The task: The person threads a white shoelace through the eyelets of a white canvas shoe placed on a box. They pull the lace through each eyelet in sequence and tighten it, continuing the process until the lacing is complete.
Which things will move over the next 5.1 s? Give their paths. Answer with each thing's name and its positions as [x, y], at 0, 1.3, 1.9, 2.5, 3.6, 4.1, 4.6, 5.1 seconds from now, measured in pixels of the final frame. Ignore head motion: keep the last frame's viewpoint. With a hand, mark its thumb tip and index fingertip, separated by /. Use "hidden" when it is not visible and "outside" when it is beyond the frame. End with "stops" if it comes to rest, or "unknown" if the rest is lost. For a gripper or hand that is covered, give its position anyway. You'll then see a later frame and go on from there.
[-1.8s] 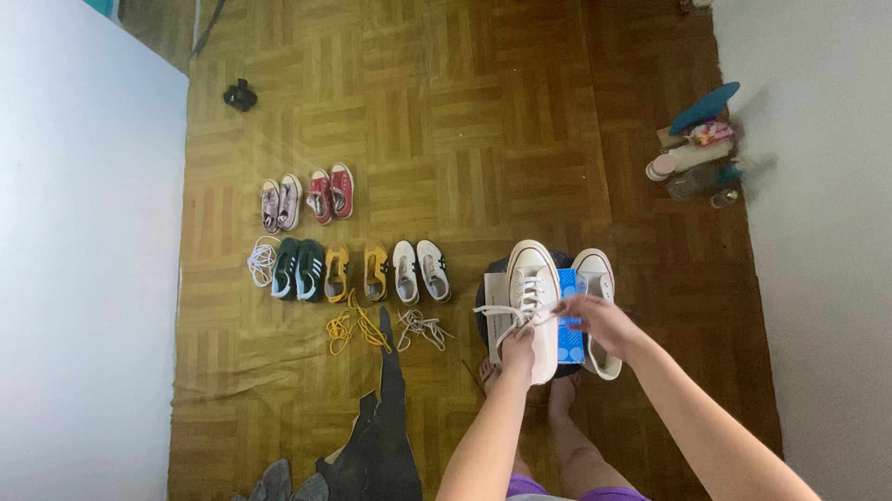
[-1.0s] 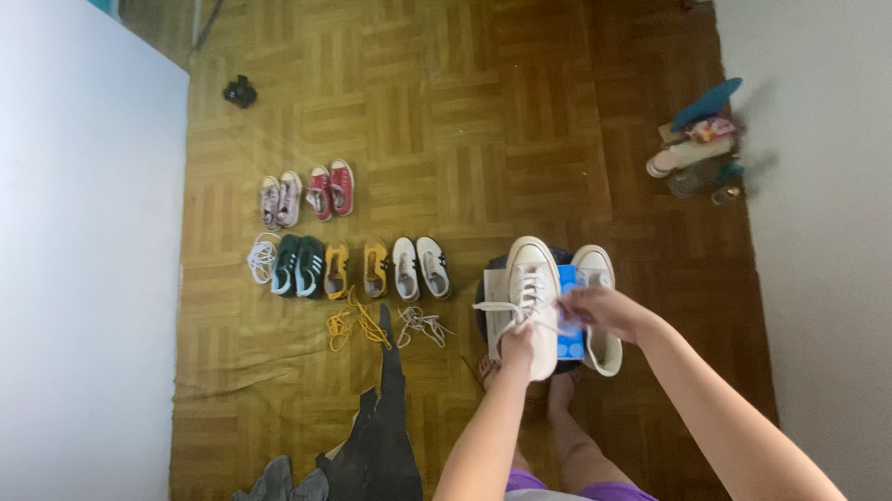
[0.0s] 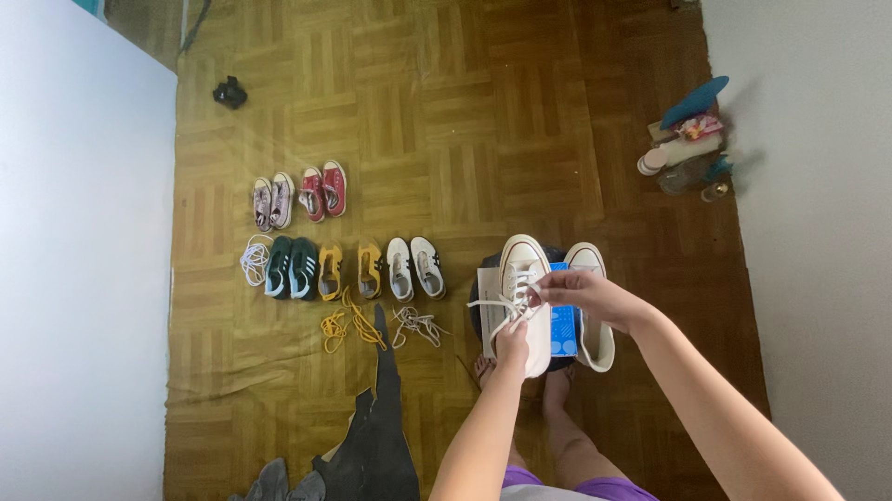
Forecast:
left hand: [524, 322]/[525, 317] [525, 320]/[524, 318] [523, 322]/[522, 320] [478, 316]/[487, 307] [524, 313]/[519, 314] [519, 299]/[511, 301] [520, 312]/[515, 318] [511, 312]/[506, 320]
right hand: [543, 294]/[532, 293] [554, 271]/[545, 281] [603, 270]/[613, 281] [603, 290]/[601, 288] [533, 327]/[531, 309] [530, 331]/[529, 313] [527, 325]/[526, 321] [528, 323]/[524, 316]

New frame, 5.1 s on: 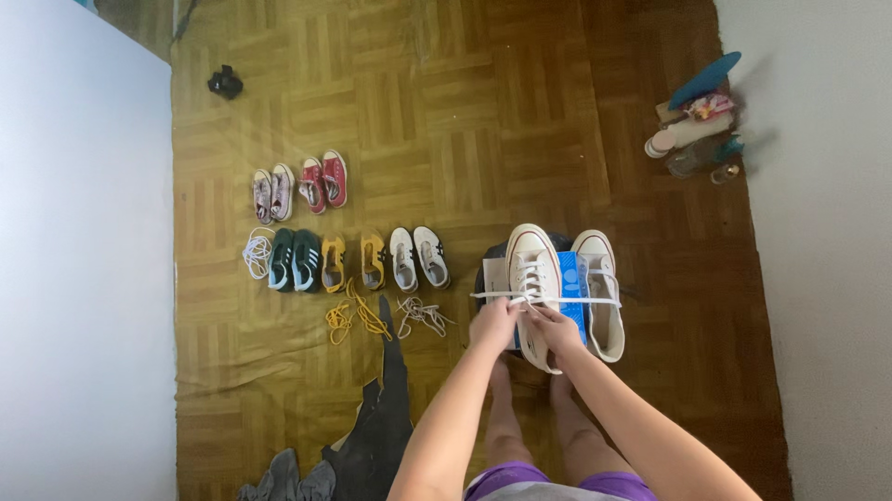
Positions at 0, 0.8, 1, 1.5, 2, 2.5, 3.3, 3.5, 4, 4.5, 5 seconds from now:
left hand: [517, 307]/[512, 315] [521, 308]/[520, 320] [498, 297]/[494, 301] [495, 298]/[501, 307] [486, 293]/[492, 302] [487, 297]/[491, 306] [527, 300]/[524, 303] [484, 295]/[488, 307] [507, 307]/[508, 312] [455, 294]/[462, 295] [576, 344]/[555, 320]
right hand: [535, 317]/[530, 310] [536, 316]/[530, 312] [538, 316]/[531, 312] [540, 318]/[534, 314] [537, 315]/[531, 311] [539, 316]/[532, 310] [536, 317]/[530, 309] [547, 322]/[544, 315] [539, 317]/[534, 311] [543, 314]/[540, 312] [554, 316]/[553, 303]

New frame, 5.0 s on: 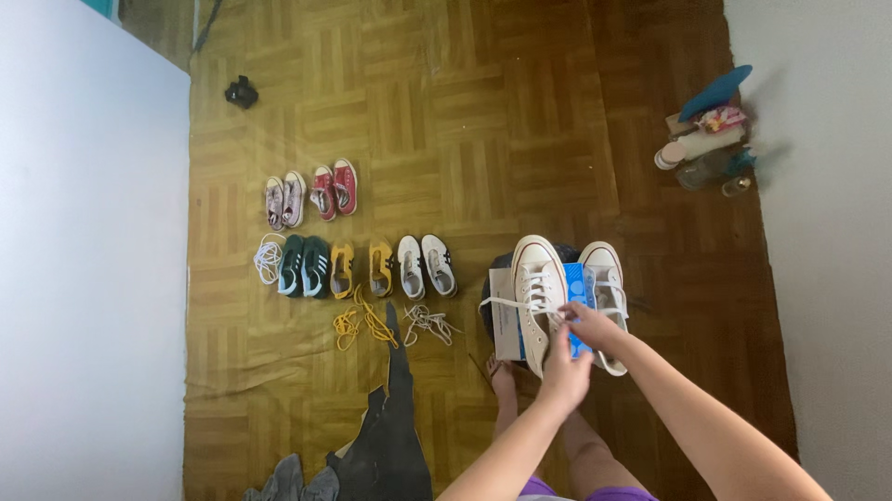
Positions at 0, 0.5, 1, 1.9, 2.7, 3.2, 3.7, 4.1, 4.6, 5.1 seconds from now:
white canvas high-top shoe: [541, 303] [542, 307] [536, 306] [535, 293] [538, 289] [532, 284] stops
white shoelace: [538, 303] [524, 299] [530, 298] [527, 287] [530, 279] [527, 276] [524, 275] [522, 270] [522, 266] [529, 277]
left hand: [583, 351]/[562, 326] [563, 325]/[553, 315] [550, 329]/[552, 304] [549, 315]/[552, 301] [545, 319]/[553, 300] [541, 315]/[549, 292] [535, 311]/[544, 297] [534, 311]/[542, 303] stops
right hand: [561, 323]/[560, 309] [482, 268]/[487, 280] [553, 288]/[559, 292] [557, 295]/[561, 286] [546, 287]/[560, 291] [555, 281]/[565, 282] [563, 273]/[555, 280] [566, 265]/[556, 275] [568, 260]/[559, 271] [585, 289]/[586, 294]

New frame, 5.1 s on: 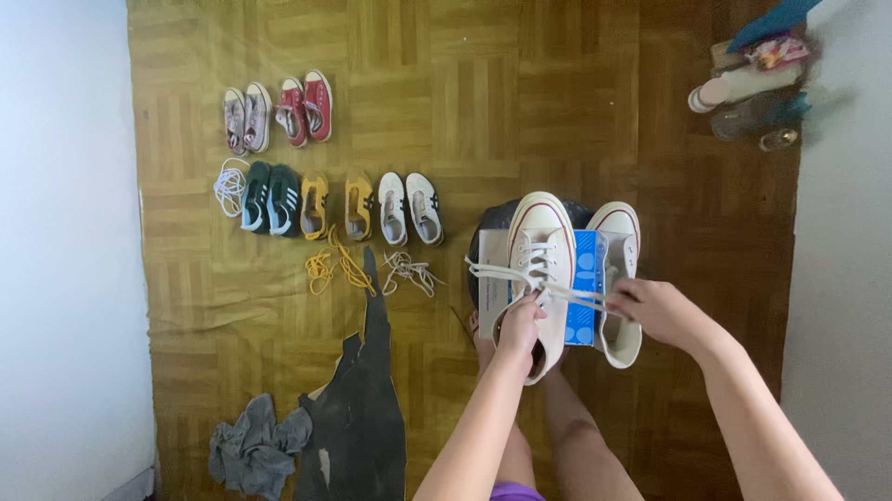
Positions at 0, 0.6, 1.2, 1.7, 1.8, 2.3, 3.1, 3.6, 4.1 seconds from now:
white shoelace: [538, 278] [540, 282] [545, 273] [557, 276] [558, 278] [558, 275] [562, 278] [566, 283] [543, 272]
right hand: [607, 305]/[605, 308] [642, 277]/[626, 293] [661, 268]/[644, 279] [679, 257]/[664, 275] [689, 273]/[683, 281] [707, 277]/[701, 264] [697, 279]/[683, 287] [753, 298]/[734, 292] [620, 320]/[603, 320]

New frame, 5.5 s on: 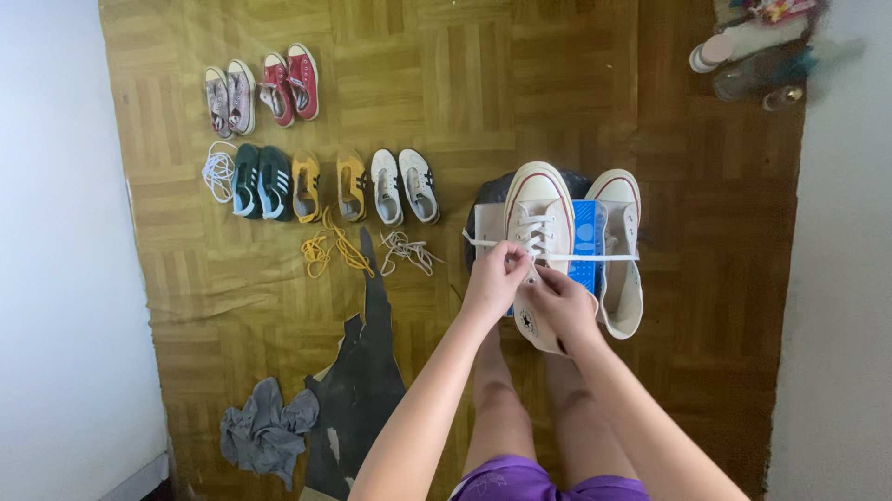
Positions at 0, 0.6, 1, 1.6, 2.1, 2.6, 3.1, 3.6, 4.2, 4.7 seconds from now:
left hand: [529, 260]/[524, 260] [533, 254]/[525, 239] [518, 263]/[511, 274] [506, 250]/[502, 253] [494, 250]/[493, 262] [520, 256]/[515, 277] [504, 250]/[502, 275] [490, 243]/[500, 265] [504, 243]/[499, 273] [457, 235]/[464, 244]

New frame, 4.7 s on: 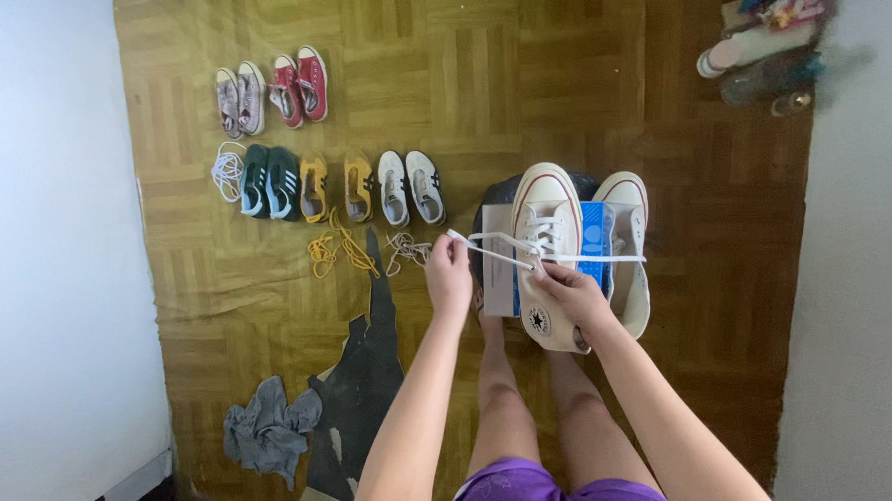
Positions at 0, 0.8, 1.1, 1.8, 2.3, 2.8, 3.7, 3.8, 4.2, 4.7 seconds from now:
white shoelace: [535, 248] [529, 247] [530, 251] [527, 249] [532, 249] [532, 249] [529, 239] [535, 233] [512, 244] [532, 243]
left hand: [461, 238]/[468, 247] [511, 255]/[513, 278] [507, 258]/[503, 268] [455, 248]/[458, 258] [496, 281]/[516, 266] [584, 300]/[547, 287] [530, 263]/[544, 250] [514, 269]/[521, 245] [553, 269]/[549, 248] [551, 273]/[555, 255]
right hand: [537, 274]/[531, 268] [531, 278]/[524, 268] [532, 278]/[525, 270] [529, 281]/[529, 267] [574, 307]/[586, 298] [578, 334]/[572, 322] [522, 277]/[521, 283] [454, 289]/[434, 273] [390, 372]/[380, 345] [556, 254]/[565, 246]

